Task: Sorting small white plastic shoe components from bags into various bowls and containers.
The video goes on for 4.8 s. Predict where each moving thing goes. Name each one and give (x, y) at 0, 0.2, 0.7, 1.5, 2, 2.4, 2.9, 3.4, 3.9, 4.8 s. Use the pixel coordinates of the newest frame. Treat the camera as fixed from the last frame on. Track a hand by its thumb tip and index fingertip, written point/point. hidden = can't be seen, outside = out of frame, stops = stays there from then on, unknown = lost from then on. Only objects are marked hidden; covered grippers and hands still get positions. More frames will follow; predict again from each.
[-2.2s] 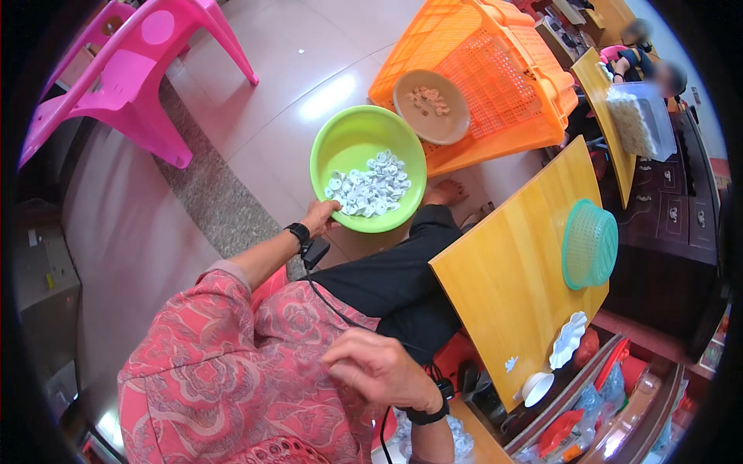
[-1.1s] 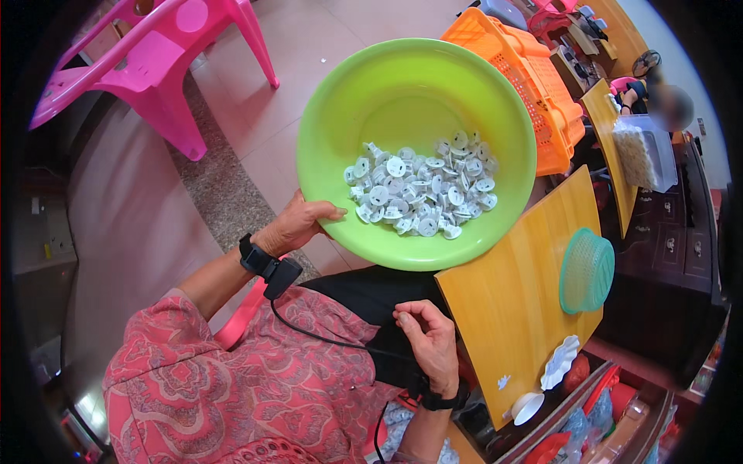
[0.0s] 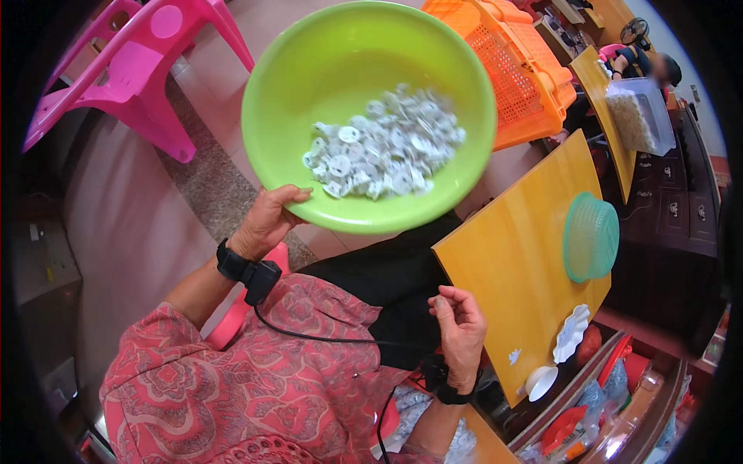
lime green plastic basin: (369, 118) (315, 104) (283, 129) (300, 132) (301, 128) (311, 130) (309, 134) (314, 132) (308, 118) (409, 80)
teal plastic colander: (590, 238) (590, 238) (590, 238) (590, 238) (590, 238) (590, 238) (584, 242) (600, 242) (357, 143) (412, 69)
left hand: (306, 193)/(313, 178) (287, 177)/(291, 168) (271, 179)/(271, 172) (280, 185)/(282, 180) (278, 183)/(280, 177) (284, 183)/(286, 176) (281, 183)/(284, 178) (285, 182)/(288, 177) (284, 184)/(292, 175) (319, 142)/(334, 121)
right hand: (436, 300)/(440, 290) (439, 304)/(441, 296) (429, 302)/(430, 294) (423, 300)/(424, 290) (539, 274)/(545, 266) (556, 259)/(570, 249) (550, 269)/(560, 262) (612, 303)/(619, 307) (426, 207)/(435, 203) (452, 192)/(468, 179)

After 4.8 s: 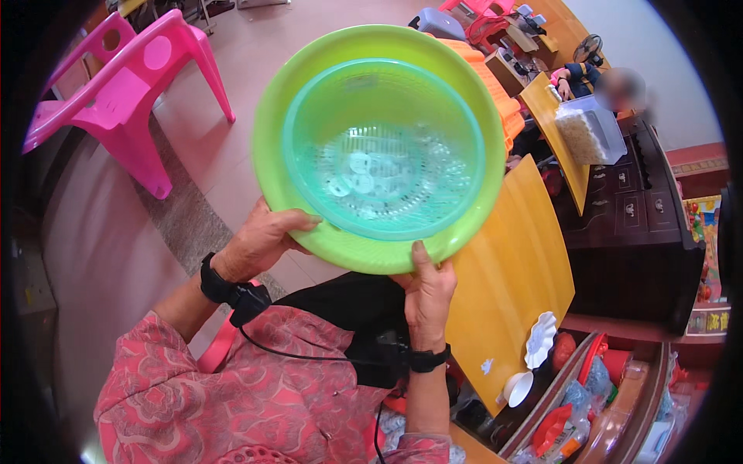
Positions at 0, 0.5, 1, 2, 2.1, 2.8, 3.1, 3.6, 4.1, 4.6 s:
lime green plastic basin: (378, 151) (530, 213) (528, 262) (522, 266) (523, 267) (526, 259) stops
teal plastic colander: (383, 148) (540, 223) (537, 260) (534, 262) (535, 263) (535, 255) (536, 253) (537, 254) (588, 289) (575, 344)
pale blue plastic basin: (394, 143) (394, 143) (394, 143) (399, 149) (396, 151) (383, 159) (381, 174) (405, 197) (499, 167) (596, 222)
left hand: (313, 217)/(321, 195) (441, 226)/(446, 226) (372, 174)/(366, 179) (384, 165)/(380, 166) (378, 166)/(375, 167) (327, 183)/(330, 185) (319, 198)/(325, 197) (322, 209)/(327, 206) (417, 142)/(415, 144) (555, 186)/(558, 171)
right hand: (418, 247)/(430, 231) (520, 305)/(528, 289) (524, 327)/(529, 318) (519, 333)/(517, 325) (518, 333)/(517, 325) (523, 320)/(524, 314) (527, 315)/(530, 309) (530, 297)/(576, 287) (560, 316)/(569, 325) (542, 365)/(548, 372)

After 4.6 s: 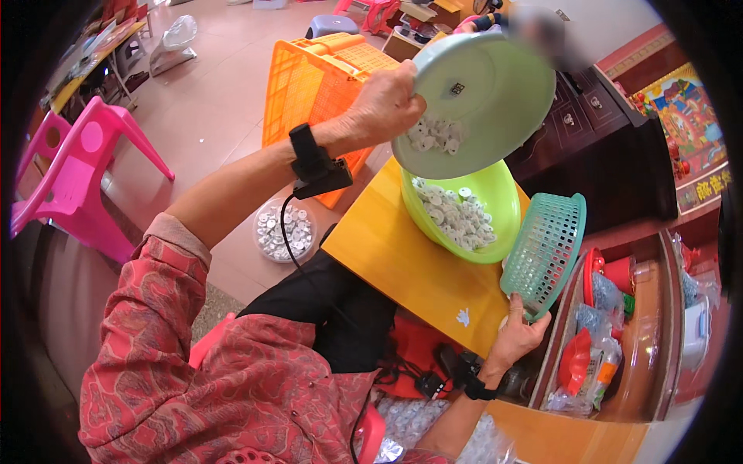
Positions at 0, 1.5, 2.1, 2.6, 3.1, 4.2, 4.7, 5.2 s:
lime green plastic basin: (462, 209) (462, 209) (462, 209) (462, 209) (462, 209) (459, 190) (452, 182) (409, 137)
teal plastic colander: (543, 255) (390, 307) (401, 292) (411, 301) (388, 316) (344, 330) stops
pale blue plastic basin: (474, 104) (253, 161) (260, 176) (290, 179) (244, 151) (299, 171) (296, 169) (289, 172)
left hand: (419, 96)/(419, 84) (219, 198)/(224, 193) (232, 208)/(236, 208) (254, 211)/(261, 212) (218, 190)/(224, 189) (255, 208)/(263, 206) (256, 208)/(264, 202) (265, 206)/(274, 202)
right hand: (519, 294)/(531, 300) (426, 369)/(433, 366) (445, 349)/(442, 338) (456, 346)/(459, 333) (437, 353)/(440, 343) (489, 250)/(469, 254) (462, 247)/(469, 236) (427, 210)/(437, 195)

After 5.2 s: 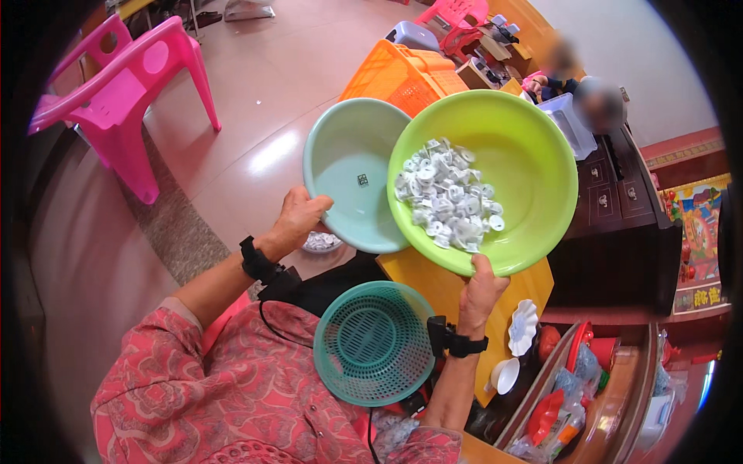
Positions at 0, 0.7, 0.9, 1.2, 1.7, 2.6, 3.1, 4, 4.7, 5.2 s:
lime green plastic basin: (483, 183) (474, 141) (474, 134) (529, 184) (505, 235) (390, 187) (395, 184) (331, 165) (349, 169) (354, 162)
teal plastic colander: (375, 343) (375, 343) (375, 343) (375, 343) (375, 343) (375, 343) (375, 343) (375, 343) (378, 354) (402, 376)
pale blue plastic basin: (366, 175) (363, 181) (358, 181) (342, 169) (332, 164) (364, 169) (378, 171) (329, 164) (348, 169) (353, 163)
left hand: (332, 200)/(338, 197) (328, 204)/(334, 200) (322, 204)/(327, 201) (307, 194)/(308, 189) (301, 188)/(303, 186) (291, 184)/(298, 184) (278, 163)/(261, 158) (291, 182)/(291, 178) (329, 187)/(328, 187) (342, 181)/(340, 184)
right hand: (479, 254)/(490, 243) (474, 236)/(516, 219) (472, 231)/(519, 213) (509, 258)/(516, 250) (502, 307)/(513, 297) (410, 239)/(403, 236) (408, 238)/(400, 228) (410, 329)/(415, 298) (430, 369)/(454, 352) (455, 390)/(464, 380)

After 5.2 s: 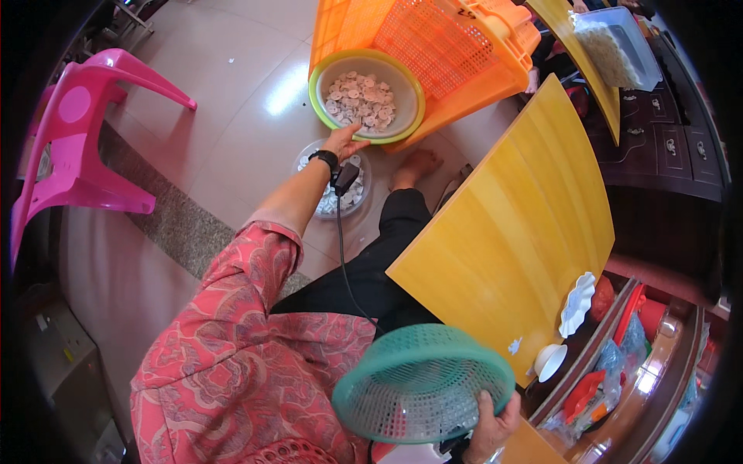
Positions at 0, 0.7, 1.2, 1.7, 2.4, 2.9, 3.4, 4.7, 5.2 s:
teal plastic colander: (423, 384) (500, 373) (491, 370) (484, 355) (496, 341) (504, 363) (442, 372) (321, 138) (459, 91)
clear plastic bowl of white parts: (334, 181) (334, 181) (348, 182) (332, 183) (331, 199) (478, 302) (495, 301) (491, 284) (491, 284)
left hand: (358, 120)/(359, 122) (307, 193)/(304, 196) (324, 197)/(323, 201) (302, 204)/(305, 198) (251, 223)/(273, 182) (390, 267)/(415, 249) (421, 278)/(433, 254) (288, 163)/(289, 158) (363, 115)/(373, 105)
right hand: (482, 396)/(495, 385) (503, 399)/(513, 388) (493, 399)/(502, 386) (493, 389)/(500, 383) (499, 383)/(499, 373) (500, 405)/(500, 398) (467, 403)/(471, 394) (407, 372)/(424, 349) (399, 374)/(418, 354)

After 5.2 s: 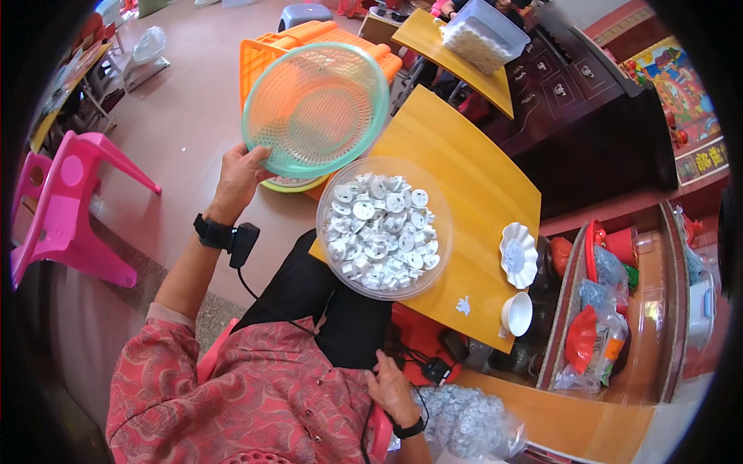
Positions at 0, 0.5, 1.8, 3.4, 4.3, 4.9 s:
teal plastic colander: (316, 110) (432, 108) (434, 119) stops
white scalloped dish: (518, 255) (518, 255) (519, 248) (525, 233) stops
left hand: (267, 148)/(274, 142) (400, 102)/(397, 108) (332, 204)/(317, 171) (321, 204)/(328, 189) (335, 209)/(329, 186) (339, 214)/(343, 199)
right hand: (367, 374)/(380, 351) (354, 385)/(355, 357) (490, 267)/(511, 268) (473, 320)/(478, 306) (412, 236)/(414, 204) (402, 236)/(406, 215)

